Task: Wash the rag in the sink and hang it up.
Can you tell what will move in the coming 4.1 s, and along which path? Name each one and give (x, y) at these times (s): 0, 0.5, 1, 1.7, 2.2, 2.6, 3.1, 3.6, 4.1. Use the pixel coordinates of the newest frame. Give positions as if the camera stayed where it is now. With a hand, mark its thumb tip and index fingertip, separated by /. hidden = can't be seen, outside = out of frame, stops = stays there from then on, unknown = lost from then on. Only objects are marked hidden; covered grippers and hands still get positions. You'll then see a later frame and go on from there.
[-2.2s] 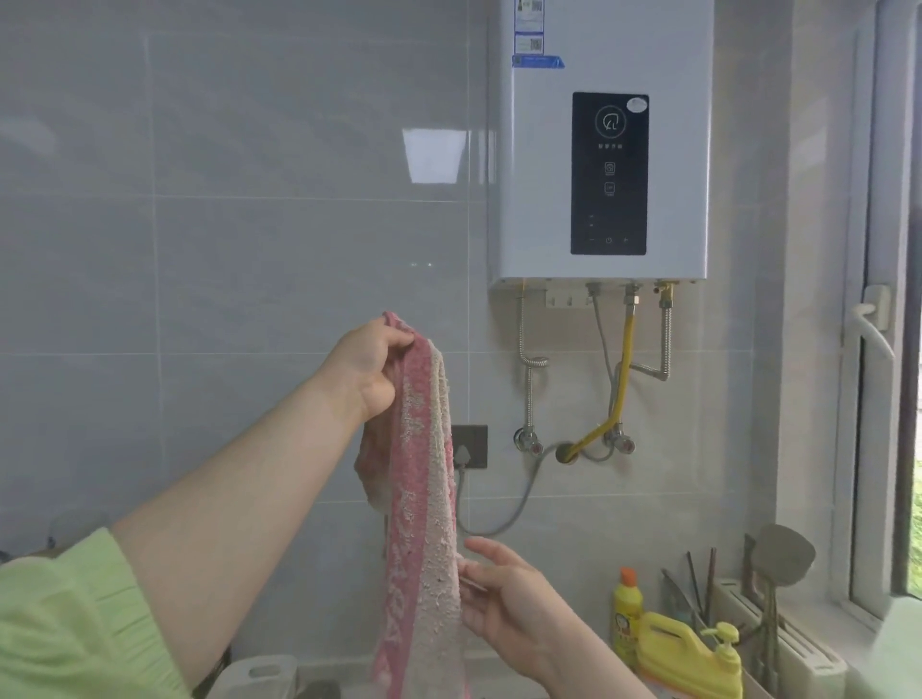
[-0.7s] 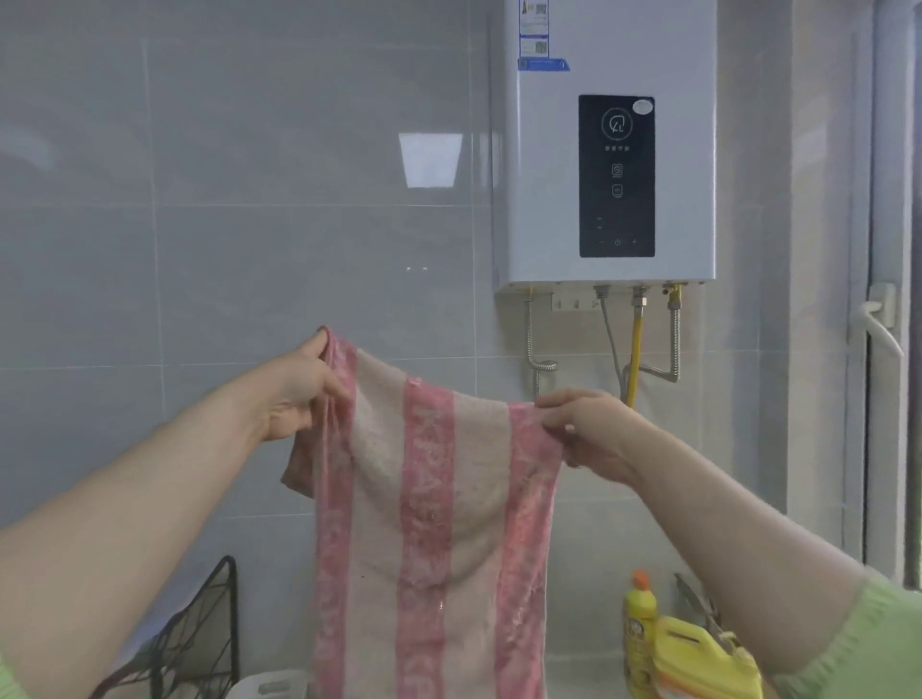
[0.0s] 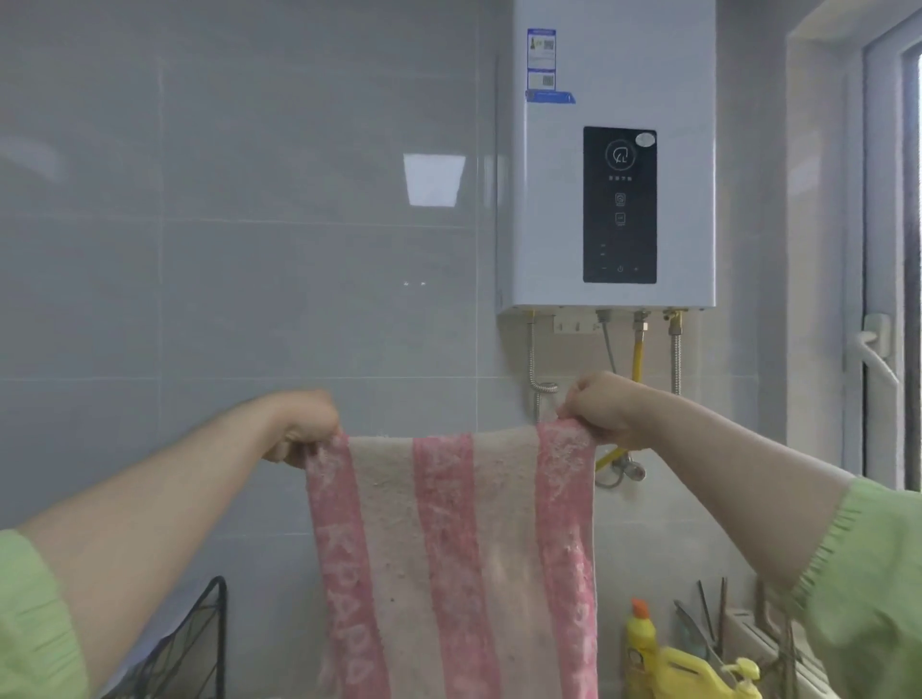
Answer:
pink and white striped rag: (458, 569) (441, 563) (448, 548) (440, 553) (446, 549) (446, 542) (429, 530) (414, 525) (414, 521)
left hand: (325, 444)/(338, 443) (346, 397)/(338, 392) (333, 414)/(340, 415) (346, 405)/(342, 401) (422, 420)/(440, 410) (442, 415)/(447, 399) (437, 406)/(426, 390) (413, 430)/(412, 402) (398, 412)/(401, 381)
right hand: (563, 418)/(563, 414) (546, 421)/(561, 406) (563, 413)/(554, 419) (542, 417)/(538, 409) (461, 430)/(443, 415) (438, 409)/(444, 413) (471, 445)/(429, 418) (480, 410)/(418, 427) (461, 519)/(457, 510)

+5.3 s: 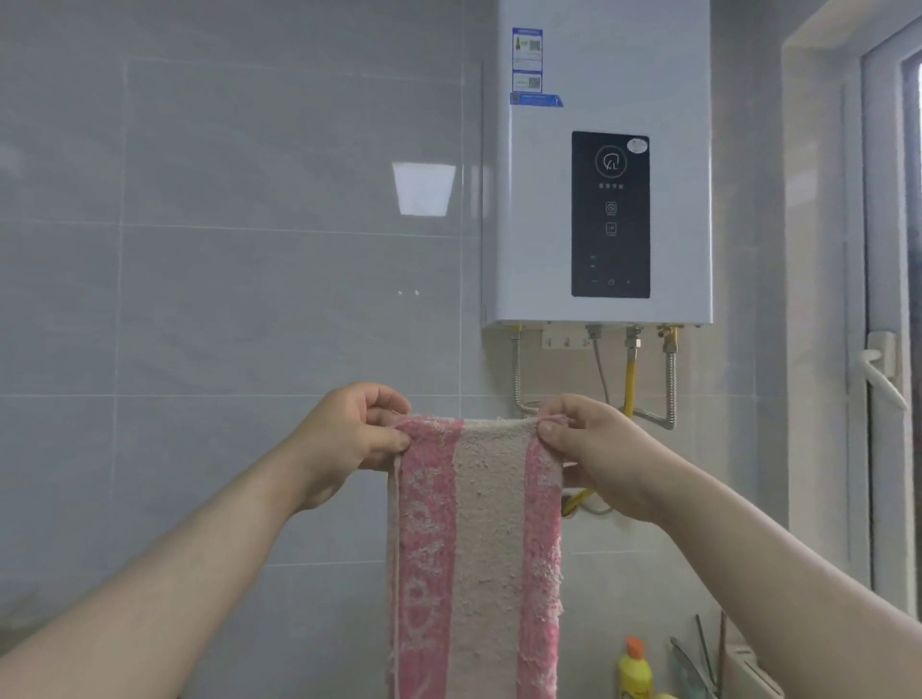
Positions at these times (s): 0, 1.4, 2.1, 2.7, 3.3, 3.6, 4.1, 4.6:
pink and white striped rag: (477, 565) outside outside outside outside outside outside outside
left hand: (405, 444)/(409, 418) (476, 653)/(567, 698) (518, 664)/(524, 638) outside/(520, 628) (547, 622)/(534, 638) outside outside outside
right hand: (536, 428)/(531, 438) (584, 647)/(553, 552) (630, 691)/(597, 571) outside/(600, 656) (645, 626)/(646, 645) (679, 698)/outside outside outside

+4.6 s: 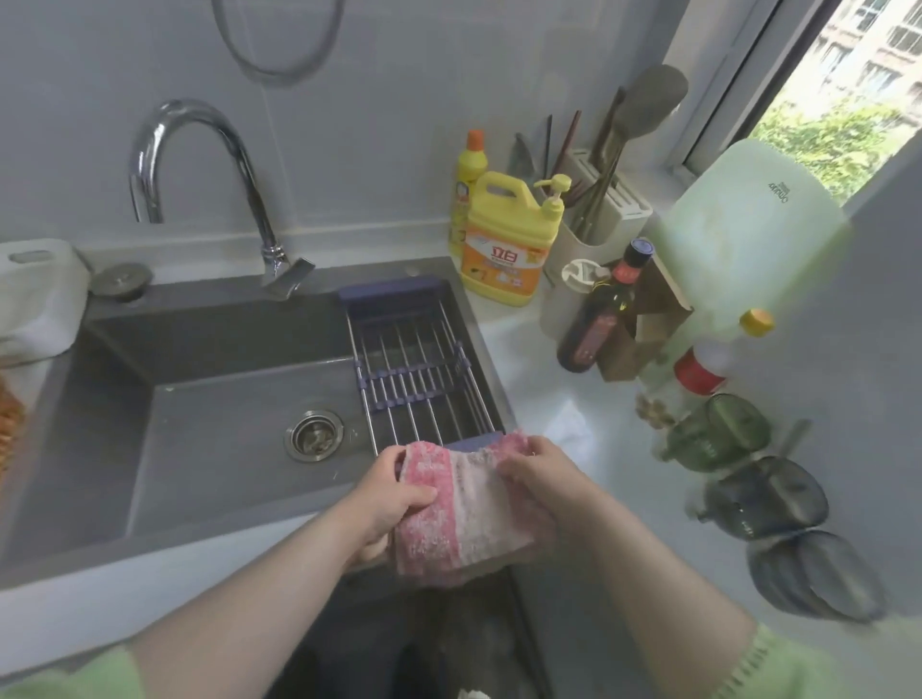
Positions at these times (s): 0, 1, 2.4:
pink and white striped rag: (468, 510) (460, 494) (461, 491)
left hand: (434, 497)/(425, 461) (409, 468)/(399, 466) (457, 520)/(423, 424)
right hand: (502, 459)/(501, 452) (498, 434)/(479, 434) (473, 510)/(477, 416)

